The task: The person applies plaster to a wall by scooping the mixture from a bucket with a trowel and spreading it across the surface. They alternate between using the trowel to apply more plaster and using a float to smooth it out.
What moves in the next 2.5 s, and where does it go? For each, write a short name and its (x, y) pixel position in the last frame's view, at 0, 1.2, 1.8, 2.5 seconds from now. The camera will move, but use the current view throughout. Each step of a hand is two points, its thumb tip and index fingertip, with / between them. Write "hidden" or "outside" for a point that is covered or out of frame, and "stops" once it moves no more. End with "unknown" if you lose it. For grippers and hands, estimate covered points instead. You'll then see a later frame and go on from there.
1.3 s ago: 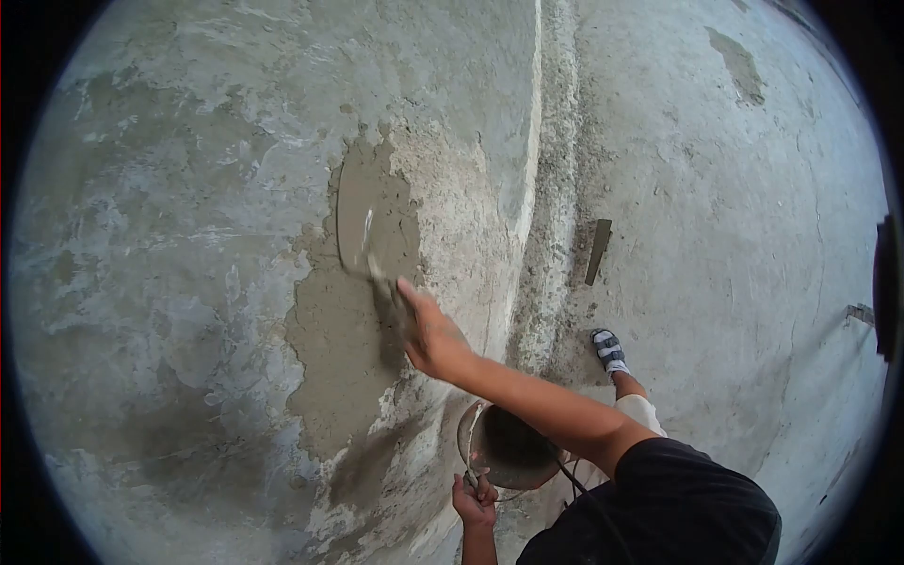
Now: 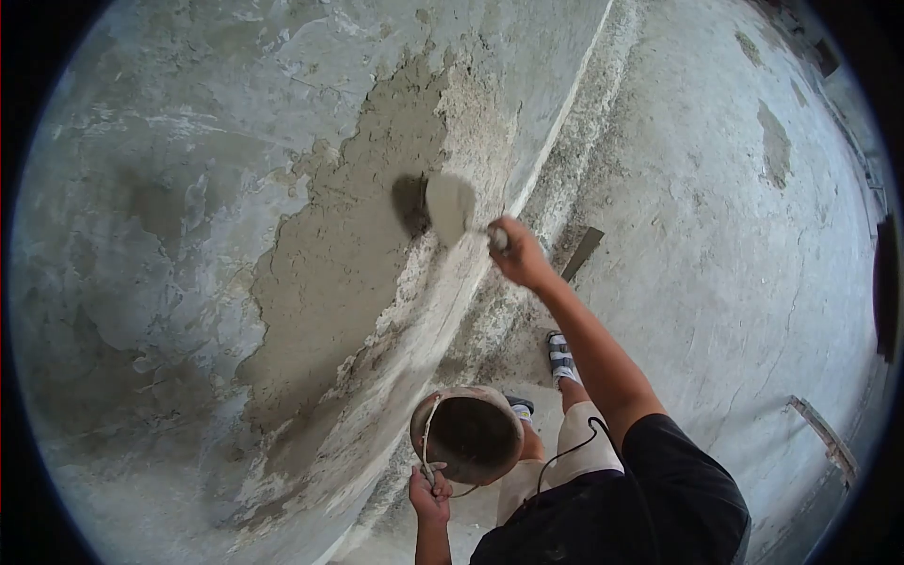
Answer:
pointed metal trowel: (456, 215) (503, 262) (459, 289) (456, 307)
round plaster bucket: (468, 435) (456, 430) (445, 444) (470, 440)
left hand: (410, 467)/(443, 468) (403, 461)/(433, 462) (395, 462)/(424, 466) (414, 474)/(441, 471)
right hand: (493, 245)/(490, 232) (486, 327)/(486, 312) (473, 335)/(476, 332) (469, 352)/(471, 353)

